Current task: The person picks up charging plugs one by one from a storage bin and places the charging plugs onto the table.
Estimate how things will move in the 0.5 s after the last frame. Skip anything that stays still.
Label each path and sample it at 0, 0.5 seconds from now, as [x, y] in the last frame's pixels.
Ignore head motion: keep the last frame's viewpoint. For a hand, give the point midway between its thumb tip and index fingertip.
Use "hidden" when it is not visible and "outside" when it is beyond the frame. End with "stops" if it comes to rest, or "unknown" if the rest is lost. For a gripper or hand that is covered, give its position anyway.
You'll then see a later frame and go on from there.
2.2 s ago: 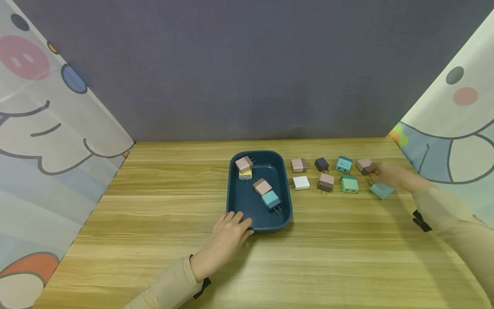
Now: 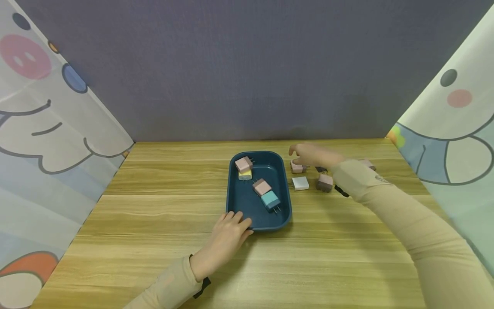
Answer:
right hand: [293, 159] [277, 159]

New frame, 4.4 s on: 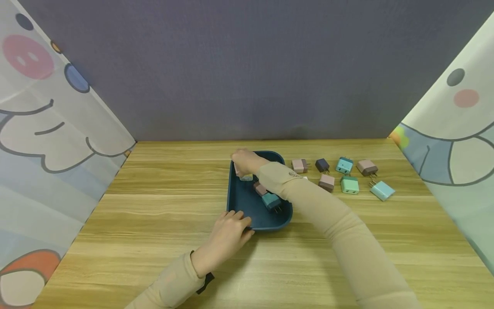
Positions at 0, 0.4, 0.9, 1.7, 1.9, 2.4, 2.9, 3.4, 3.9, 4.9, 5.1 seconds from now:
pink charging plug: [239, 170] [241, 173] [249, 173] [269, 172] [274, 173] [286, 175] [298, 182] [300, 189] [300, 196] [299, 203] [299, 204]
right hand: [237, 173] [239, 176] [247, 174] [270, 175] [274, 175] [288, 176] [302, 184] [302, 191] [303, 198] [304, 204] [303, 205]

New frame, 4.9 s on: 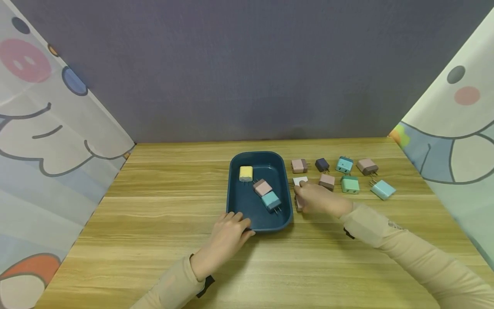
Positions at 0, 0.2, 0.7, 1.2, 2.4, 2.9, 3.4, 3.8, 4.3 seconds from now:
right hand: [303, 205] [303, 205] [302, 207] [302, 208] [297, 194] [296, 183] unknown

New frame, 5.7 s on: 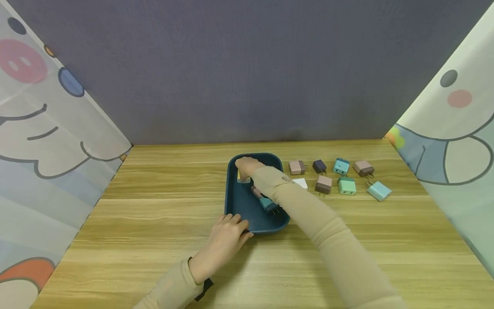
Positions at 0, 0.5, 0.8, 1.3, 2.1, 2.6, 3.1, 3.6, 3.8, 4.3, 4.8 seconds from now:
yellow charging plug: [242, 177] [241, 178] [241, 178] [241, 179] [243, 186] [244, 188] [247, 189] [250, 190] [254, 190] [267, 187] [284, 187]
right hand: [239, 178] [239, 182] [238, 182] [238, 183] [240, 191] [241, 193] [243, 192] [248, 192] [251, 192] [266, 190] [285, 189]

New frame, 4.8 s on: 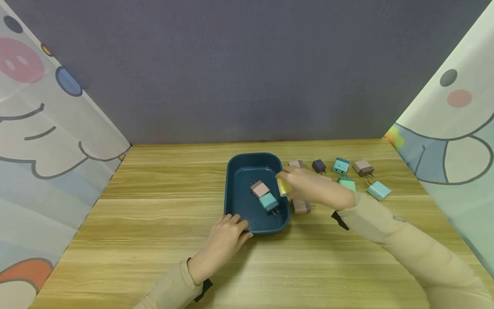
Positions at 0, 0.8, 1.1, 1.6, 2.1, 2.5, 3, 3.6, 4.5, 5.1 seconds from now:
yellow charging plug: [283, 187] [308, 192] [313, 197] [322, 201] [324, 206] stops
right hand: [284, 189] [310, 197] [315, 200] [325, 204] [327, 209] stops

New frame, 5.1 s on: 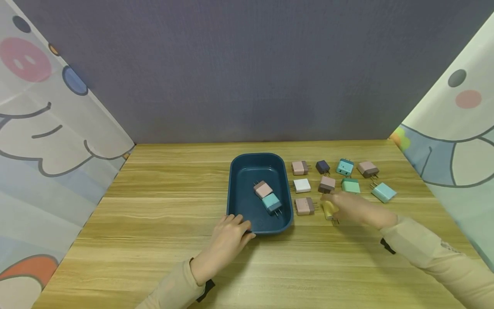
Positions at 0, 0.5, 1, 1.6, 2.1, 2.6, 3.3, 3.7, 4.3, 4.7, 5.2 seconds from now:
right hand: [330, 212] [323, 204] [311, 199] [293, 188] [274, 182] [264, 185] [257, 188] [256, 193] stops

